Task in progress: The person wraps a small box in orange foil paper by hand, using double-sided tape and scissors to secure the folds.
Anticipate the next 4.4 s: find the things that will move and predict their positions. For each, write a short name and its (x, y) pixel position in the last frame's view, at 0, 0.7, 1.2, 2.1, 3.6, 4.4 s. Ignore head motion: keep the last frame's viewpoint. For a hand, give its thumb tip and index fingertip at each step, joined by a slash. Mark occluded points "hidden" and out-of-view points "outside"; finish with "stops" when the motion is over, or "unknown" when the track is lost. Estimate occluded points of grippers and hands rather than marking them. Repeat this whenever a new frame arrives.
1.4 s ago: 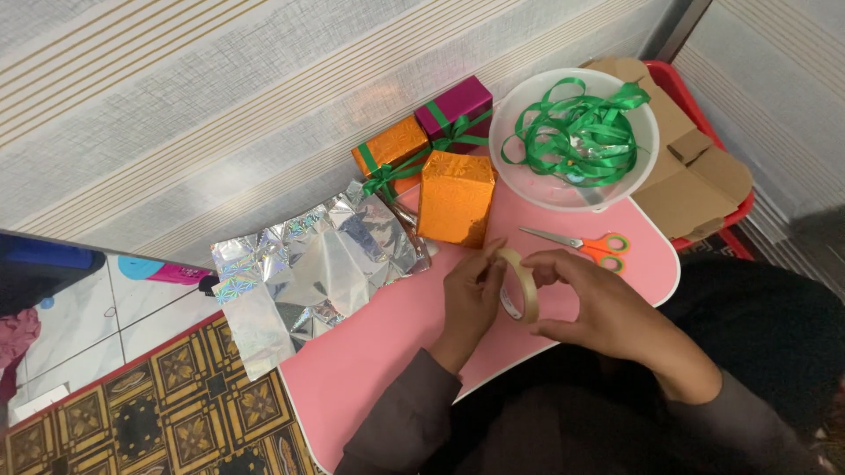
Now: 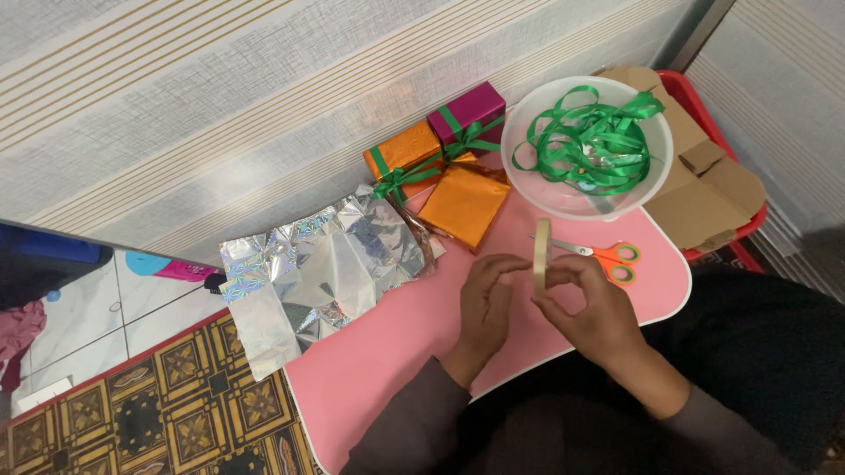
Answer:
roll of tape: (541, 257) (522, 258) (522, 256) (522, 253) (523, 251) (530, 262)
left hand: (501, 270)/(527, 260) (507, 280)/(527, 277) (511, 287)/(527, 282) (515, 289)/(526, 285) (542, 280)/(535, 252) (547, 292)/(543, 258)
right hand: (537, 301)/(553, 263) (520, 294)/(521, 284) (517, 290)/(523, 285) (517, 293)/(524, 286) (554, 268)/(549, 260) (562, 259)/(567, 260)

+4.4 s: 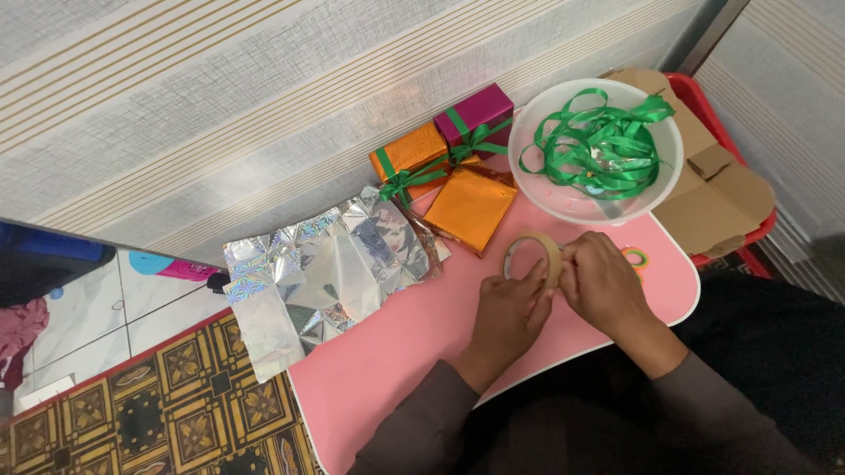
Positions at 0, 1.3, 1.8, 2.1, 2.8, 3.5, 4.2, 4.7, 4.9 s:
roll of tape: (532, 264) (534, 275) (550, 288) (559, 291) (561, 301) (542, 274) (546, 276) stops
left hand: (549, 294)/(544, 260) (545, 306)/(532, 250) (540, 307)/(534, 252) (550, 320)/(554, 264) (543, 330)/(546, 286) (535, 313)/(550, 274) (541, 316)/(567, 276) (549, 311)/(563, 270) (543, 304)/(551, 267)
right hand: (564, 261)/(568, 262) (558, 258)/(552, 256) (574, 235)/(570, 203) (577, 219)/(572, 183) (608, 208)/(590, 218) (582, 254)/(559, 236) (570, 252)/(568, 249) (571, 222)/(576, 220) (569, 221)/(577, 219)

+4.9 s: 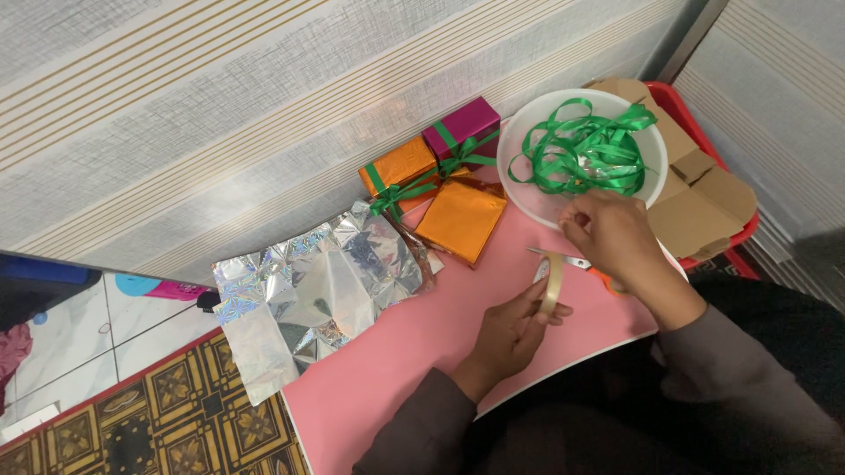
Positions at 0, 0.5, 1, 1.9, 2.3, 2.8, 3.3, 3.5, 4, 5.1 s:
orange-handled scissors: (593, 267) (593, 267) (595, 267) (664, 240) (595, 178) (570, 188) (590, 190) (625, 218) (658, 268) (637, 286)
left hand: (541, 311)/(548, 273) (541, 311)/(546, 274) (539, 303)/(540, 278) (540, 280)/(533, 243) (549, 287)/(539, 245) (547, 279)/(544, 245) (550, 284)/(549, 251) (549, 282)/(554, 255) (541, 288)/(550, 256) (535, 286)/(548, 258)
right hand: (563, 227)/(571, 225) (570, 217)/(565, 215) (620, 289)/(617, 267) (667, 281)/(653, 229) (583, 232)/(576, 209) (578, 221)/(563, 226) (600, 241)/(580, 220) (677, 244)/(645, 215) (652, 299)/(643, 268) (659, 317)/(640, 283)

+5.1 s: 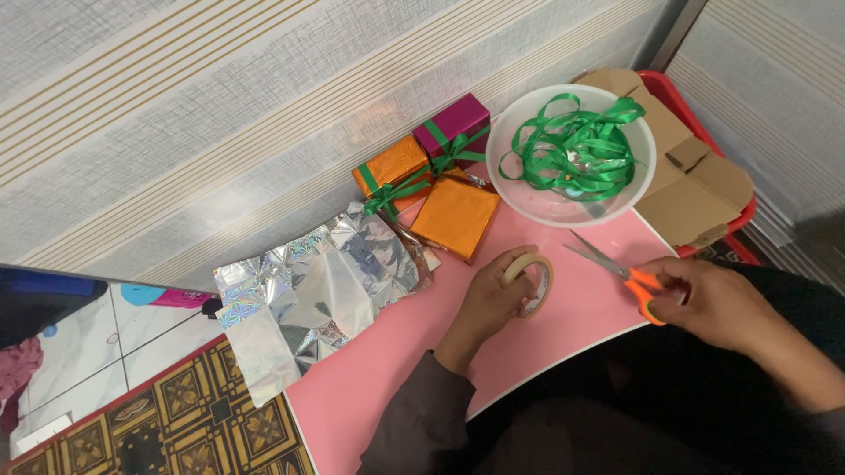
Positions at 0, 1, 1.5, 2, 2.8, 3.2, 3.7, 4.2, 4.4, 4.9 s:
roll of tape: (527, 284) (527, 284) (526, 285) (521, 278) (541, 286) (572, 283) (569, 301) (565, 300) (565, 300) (556, 293)
orange-handled scissors: (630, 277) (602, 277) (601, 275) (596, 275) (559, 277) (559, 277) (559, 277) (559, 277) (559, 277) (565, 273)
left hand: (526, 281)/(539, 253) (526, 281)/(538, 253) (527, 282)/(539, 254) (526, 279)/(533, 248) (548, 295)/(555, 255) (578, 313)/(555, 251) (567, 312)/(550, 252) (561, 313)/(538, 258) (561, 312)/(538, 258) (554, 306)/(534, 253)
right hand: (654, 308)/(634, 274) (637, 306)/(620, 292) (635, 301)/(620, 290) (621, 291)/(621, 279) (563, 265)/(563, 253) (570, 243)/(572, 237) (571, 224)/(572, 222) (570, 225)/(568, 220) (584, 209)/(578, 200) (594, 286)/(590, 267)

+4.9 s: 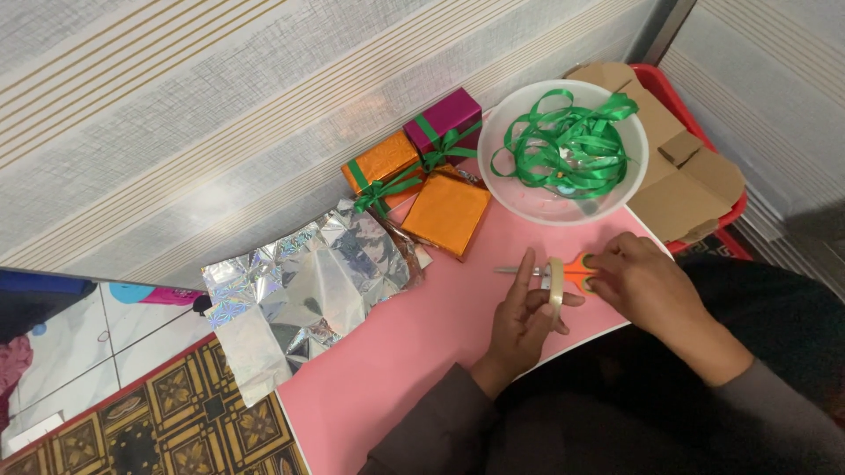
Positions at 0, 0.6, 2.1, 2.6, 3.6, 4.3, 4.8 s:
roll of tape: (553, 293) (552, 296) (558, 293) (554, 291) (508, 284) (482, 305) (385, 342)
orange-handled scissors: (562, 272) (638, 264) (631, 276) (631, 276) (627, 279) (616, 267) (586, 267)
left hand: (552, 306)/(531, 252) (544, 293)/(538, 251) (559, 301)/(553, 258) (559, 301)/(549, 256) (534, 315)/(534, 282) (503, 337)/(514, 315) (411, 376)/(418, 359)
right hand: (591, 284)/(587, 265) (658, 298)/(676, 264) (673, 293)/(678, 302) (666, 290)/(679, 298) (663, 296)/(684, 286) (638, 289)/(661, 295) (597, 275)/(605, 262)

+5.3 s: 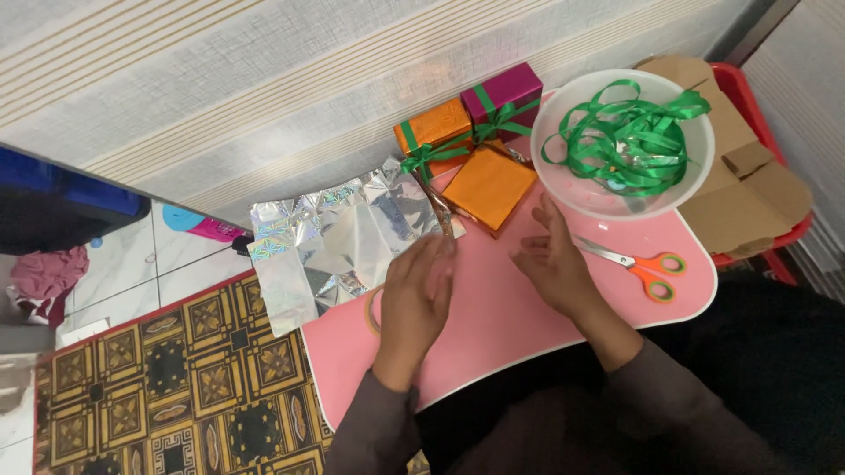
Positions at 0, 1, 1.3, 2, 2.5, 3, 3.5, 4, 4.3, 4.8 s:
orange foil-wrapped box without ribbon: (488, 189) (519, 261) (534, 274) (529, 272) (524, 268) (509, 260) (519, 266) stops
left hand: (449, 271)/(443, 238) (494, 299)/(476, 275) (507, 305)/(489, 276) (505, 295)/(505, 275) (488, 282)/(454, 251) (508, 296)/(467, 248) (495, 289)/(473, 278) (493, 286)/(483, 271) (495, 273)/(485, 273) (493, 267)/(485, 272)
right hand: (513, 248)/(547, 196) (551, 289)/(566, 262) (559, 294)/(574, 260) (558, 288)/(556, 275) (542, 301)/(590, 233) (535, 330)/(536, 297) (553, 289)/(560, 261) (550, 277)/(555, 260) stops

